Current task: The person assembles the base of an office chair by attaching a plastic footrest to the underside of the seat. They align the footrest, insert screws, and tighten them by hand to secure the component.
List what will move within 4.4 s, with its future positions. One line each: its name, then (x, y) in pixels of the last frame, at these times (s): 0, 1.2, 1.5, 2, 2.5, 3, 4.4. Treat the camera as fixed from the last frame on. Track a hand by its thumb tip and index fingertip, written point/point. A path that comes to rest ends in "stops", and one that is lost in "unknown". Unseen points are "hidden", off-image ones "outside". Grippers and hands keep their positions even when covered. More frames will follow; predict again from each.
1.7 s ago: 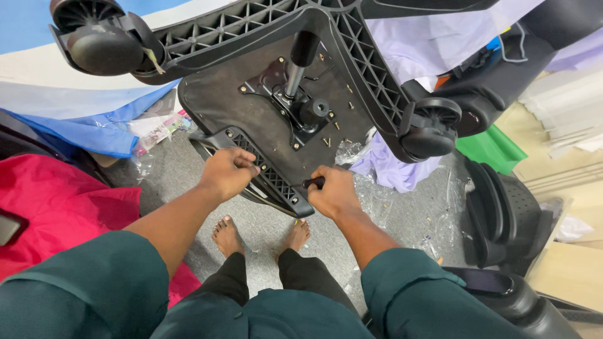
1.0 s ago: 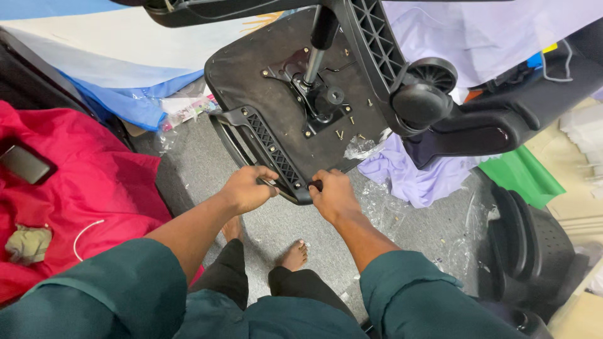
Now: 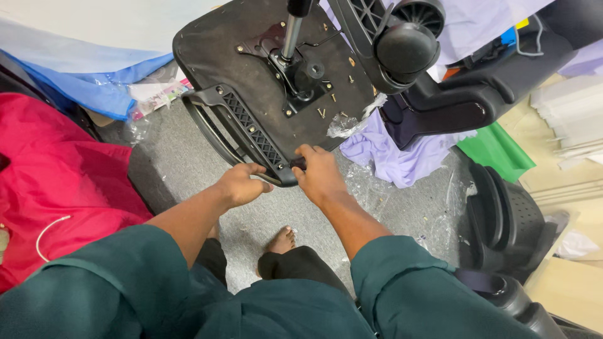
dark-handled screwdriver: (299, 164) (292, 148) hidden hidden hidden (299, 159) hidden
black five-star chair base with casters: (363, 19) (363, 19) (363, 19) (363, 19) (363, 19) outside outside
left hand: (270, 189)/(263, 171) (262, 182)/(261, 153) (264, 181)/(263, 152) (261, 184)/(260, 155) (260, 74)/(270, 34) (269, 40)/outside (268, 45)/outside
right hand: (296, 171)/(298, 155) (280, 154)/(294, 150) (283, 173)/(287, 162) (286, 165)/(291, 154) (292, 165)/(299, 153) (295, 167)/(300, 153) (302, 161)/(302, 153)

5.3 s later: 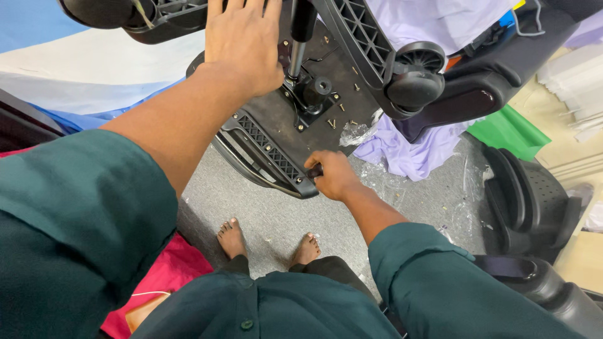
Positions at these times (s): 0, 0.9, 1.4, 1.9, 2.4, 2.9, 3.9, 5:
black five-star chair base with casters: (325, 6) outside outside outside outside outside outside outside

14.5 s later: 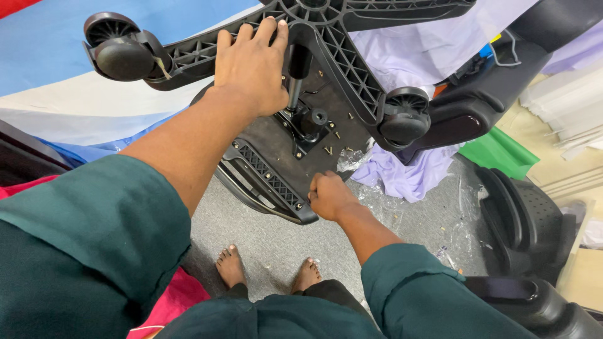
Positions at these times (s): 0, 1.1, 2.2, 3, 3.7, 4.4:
right hand: (310, 197)/(314, 189) (316, 203)/(316, 192) (316, 203)/(312, 196) (314, 208)/(313, 192) (319, 207)/(313, 195) (318, 210)/(309, 203)

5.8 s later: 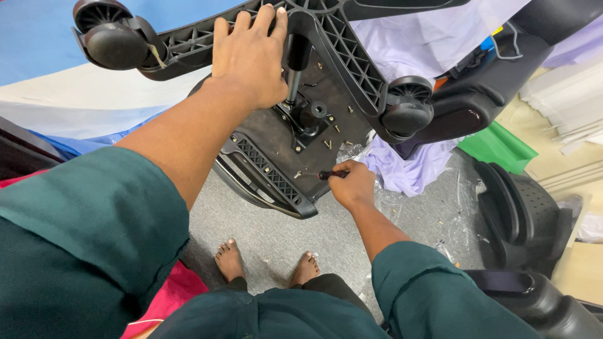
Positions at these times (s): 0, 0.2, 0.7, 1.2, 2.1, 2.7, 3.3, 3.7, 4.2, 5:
dark-handled screwdriver: (326, 174) (329, 165) (332, 186) (329, 179) (287, 163) (282, 157) (283, 156) (281, 153) (279, 150) hidden
black five-star chair base with casters: (312, 7) (314, 4) outside outside outside outside outside outside outside (338, 4)
small metal screw: (298, 175) (306, 154) (327, 157) stops
left hand: (270, 79)/(277, 9) (271, 80)/(278, 6) (273, 75)/(281, 1) (271, 75)/(281, 1) (279, 80)/(286, 2) (269, 72)/(291, 5) (268, 47)/(256, 8) (274, 41)/(245, 6) (271, 49)/outside (279, 56)/(255, 12)
right hand: (332, 178)/(336, 169) (336, 171)/(340, 169) (341, 190)/(338, 193) (340, 182)/(336, 182) (287, 168)/(294, 157) (285, 166)/(282, 150) (281, 164)/(281, 152) (276, 164)/(276, 155) (275, 153)/(281, 144) (287, 168)/(277, 157)

